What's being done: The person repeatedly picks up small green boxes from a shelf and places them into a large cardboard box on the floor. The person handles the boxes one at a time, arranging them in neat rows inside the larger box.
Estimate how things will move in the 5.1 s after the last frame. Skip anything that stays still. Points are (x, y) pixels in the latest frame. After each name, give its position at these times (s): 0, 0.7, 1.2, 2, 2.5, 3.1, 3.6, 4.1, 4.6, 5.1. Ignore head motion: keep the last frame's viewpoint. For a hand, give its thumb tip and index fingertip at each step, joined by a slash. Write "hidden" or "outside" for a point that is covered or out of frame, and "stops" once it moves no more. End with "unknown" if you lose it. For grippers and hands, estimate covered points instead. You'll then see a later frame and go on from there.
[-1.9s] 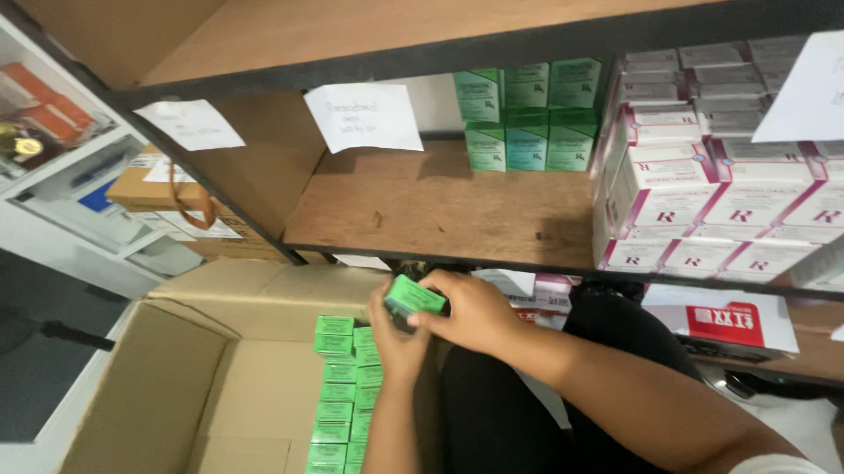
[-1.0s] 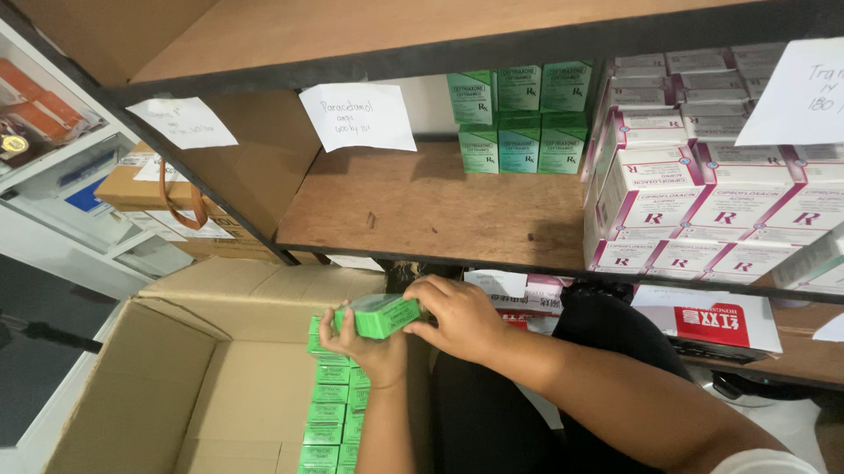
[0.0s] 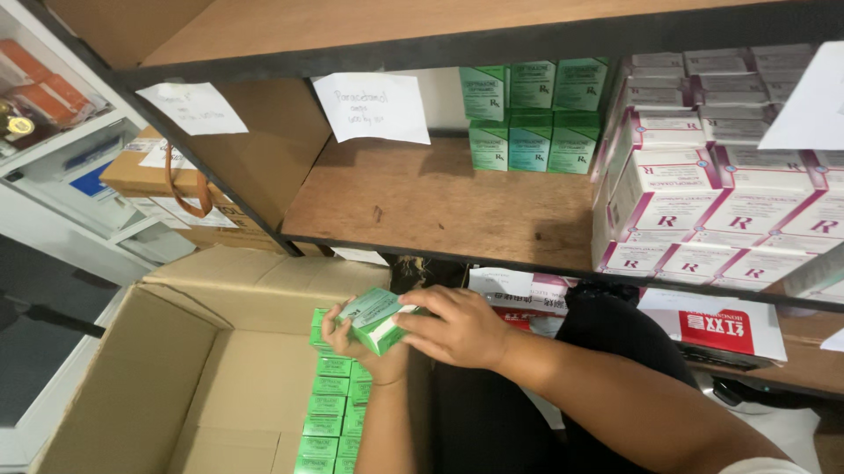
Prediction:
small green medicine box: (377, 320) (379, 323) (377, 324) (387, 321) (396, 321) (376, 322) (377, 324) (398, 329) (236, 367) (330, 356)
left hand: (405, 305)/(349, 322) (406, 305)/(351, 323) (419, 316)/(350, 322) (420, 308)/(365, 317) (428, 318)/(372, 305) (412, 310)/(357, 325) (414, 315)/(358, 327) (437, 320)/(374, 316) (278, 347)/(227, 377) (337, 368)/(313, 352)
right hand: (409, 341)/(400, 318) (410, 343)/(400, 323) (410, 350)/(395, 328) (412, 339)/(409, 331) (404, 329)/(396, 319) (396, 350)/(399, 339) (395, 355)/(404, 345) (406, 352)/(402, 325) (412, 302)/(404, 293) (416, 301)/(411, 293)

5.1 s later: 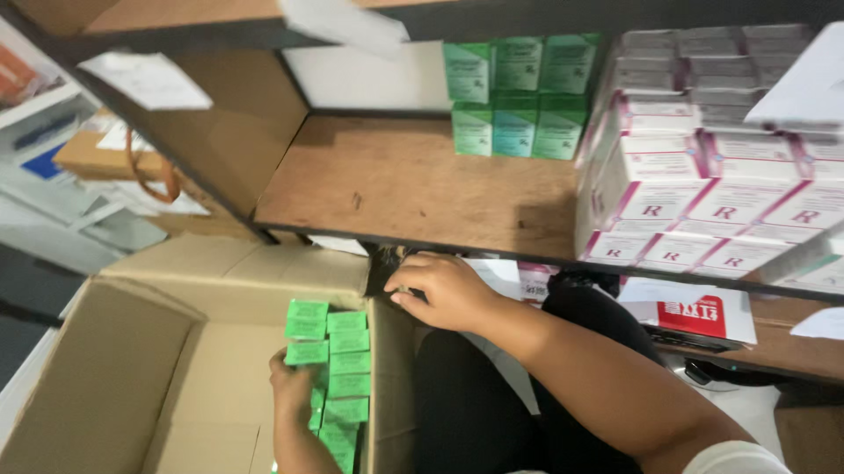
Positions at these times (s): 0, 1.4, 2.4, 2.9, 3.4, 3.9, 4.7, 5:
small green medicine box: (467, 72) (388, 285) (355, 322) (348, 326) (350, 324) (352, 321) (314, 330) (245, 412)
left hand: (315, 365)/(289, 349) (408, 307)/(347, 284) (382, 302)/(334, 328) (377, 299)/(316, 325) (382, 305)/(316, 317) (390, 303)/(327, 313) (341, 310)/(293, 303) (288, 395)/(229, 406)
right hand: (396, 298)/(391, 290) (394, 308)/(403, 266) (385, 346)/(391, 324) (375, 358)/(367, 326) (374, 357)/(363, 330) (381, 341)/(376, 330) (379, 335)/(369, 308) (382, 321)/(372, 309)

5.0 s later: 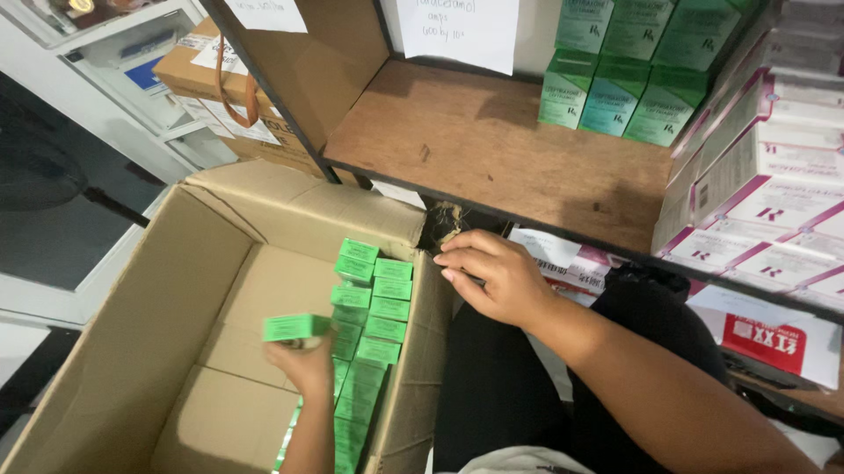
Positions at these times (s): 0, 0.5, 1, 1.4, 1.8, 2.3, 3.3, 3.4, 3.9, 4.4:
small green medicine box: (297, 329) (342, 325) (341, 304) (346, 306) stops
small green and teal medicine box: (612, 100) (612, 100) (612, 100) (612, 100) (612, 100) (609, 98) (598, 110) (600, 111) (560, 150) (542, 140)
small green medicine box: (665, 111) (665, 111) (665, 111) (665, 111) (665, 111) (670, 90) hidden hidden hidden hidden
left hand: (335, 324)/(282, 320) (342, 316)/(326, 318) (366, 301)/(326, 298) (418, 261)/(357, 219) (498, 278)/(503, 265) (487, 271)/(490, 259) (492, 272)/(495, 260) (492, 274)/(496, 261) (492, 273)/(495, 260) (500, 280)/(457, 219)
right hand: (447, 273)/(441, 259) (441, 292)/(436, 287) (442, 295)/(436, 288) (468, 256)/(464, 246) (597, 115)/(647, 56) (634, 106)/(631, 87) (600, 128)/(616, 90) (600, 130)/(621, 94) (564, 172)/(581, 136) (534, 154)/(566, 117)

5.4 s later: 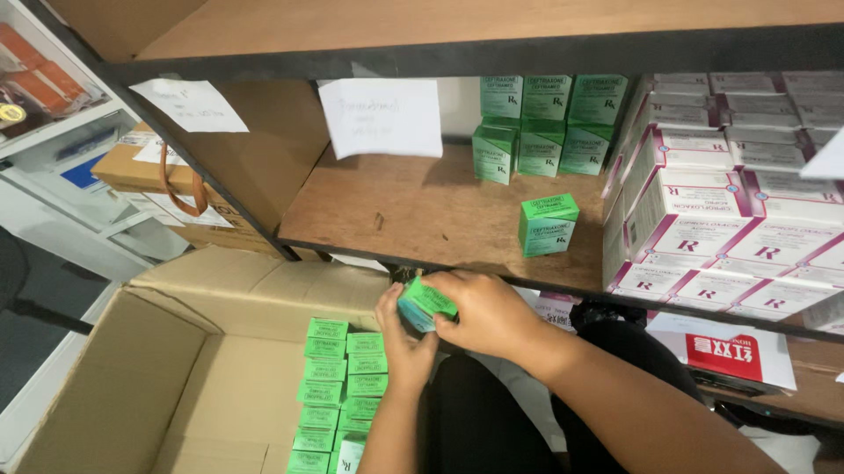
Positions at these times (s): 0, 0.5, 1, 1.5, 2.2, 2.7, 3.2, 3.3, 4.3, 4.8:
small green and teal medicine box: (425, 304) (427, 306) (429, 308) (427, 307) (426, 306) (417, 303) (408, 299) (408, 301) (292, 432) (317, 411)
left hand: (437, 319)/(400, 285) (442, 330)/(408, 283) (439, 328)/(407, 285) (440, 321)/(406, 284) (447, 327)/(410, 284) (451, 320)/(405, 289) (444, 320)/(402, 289) (445, 319)/(401, 289) (329, 421)/(269, 432) (333, 428)/(301, 409)
right hand: (437, 318)/(425, 279) (438, 305)/(427, 286) (433, 308)/(421, 278) (437, 309)/(419, 287) (443, 304)/(436, 286) (417, 306)/(417, 287) (419, 313)/(405, 292) (418, 313)/(407, 294) (404, 347)/(383, 331) (411, 355)/(390, 341)

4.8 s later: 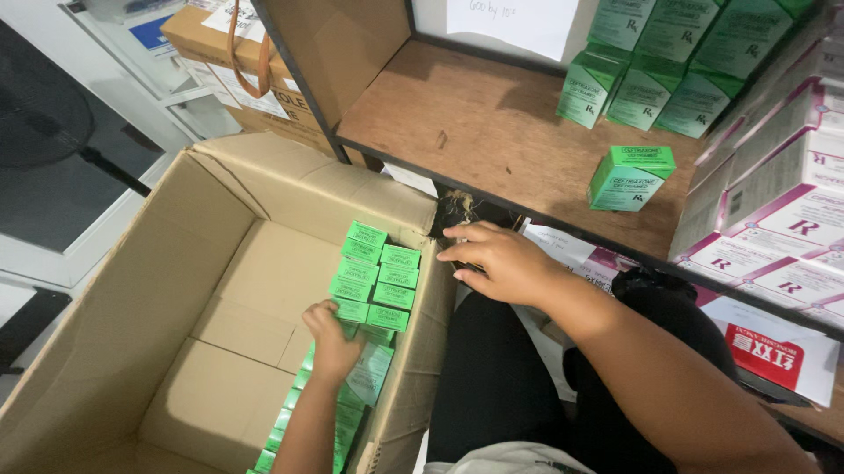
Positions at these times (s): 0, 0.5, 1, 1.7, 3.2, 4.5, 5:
small green medicine box: (629, 179) (629, 179) (629, 179) (629, 179) (569, 175) (474, 271) (479, 270)
left hand: (360, 332)/(334, 307) (354, 330)/(326, 292) (374, 384)/(343, 354) (350, 333)/(352, 334) (453, 295)/(407, 255) (478, 292)/(465, 239) (482, 302)/(469, 243)
right hand: (460, 278)/(441, 260) (462, 281)/(447, 265) (463, 282)/(446, 264) (465, 283)/(447, 264) (566, 184)/(596, 150) (508, 275)/(488, 241) (507, 276)/(495, 241)

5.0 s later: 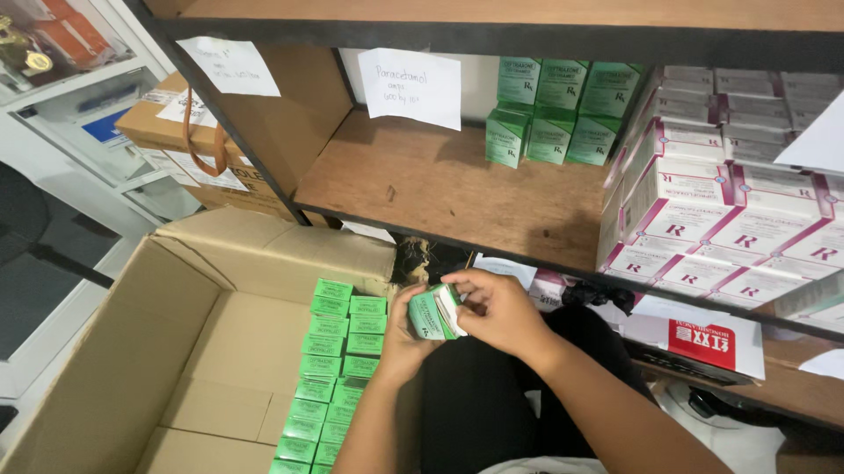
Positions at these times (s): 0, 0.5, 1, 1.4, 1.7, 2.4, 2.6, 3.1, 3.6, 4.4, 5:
small green medicine box: (438, 312) (434, 311) (378, 308) (259, 414) (307, 403) (311, 390) (311, 388) (318, 380) stops
small green medicine box: (505, 138) (505, 138) (505, 138) (505, 138) (505, 138) (505, 138) (505, 138) (505, 138) (505, 138) (479, 174) (442, 287)
left hand: (447, 342)/(426, 288) (447, 337)/(422, 289) (417, 323)/(360, 288) (300, 405)/(246, 416) (341, 397)/(294, 398) (305, 392)/(284, 396) (307, 388)/(285, 398) (297, 372)/(253, 384) (457, 293)/(455, 287) (428, 285)/(402, 258) (461, 302)/(422, 274)
right hand: (461, 314)/(446, 284) (452, 317)/(441, 280) (386, 338)/(380, 301) (369, 349)/(361, 330) (376, 368)/(366, 354) (380, 387)/(367, 370) (383, 384)/(372, 368) (406, 344)/(398, 329) (481, 209)/(490, 179) (490, 188)/(489, 152) (454, 315)/(463, 271)

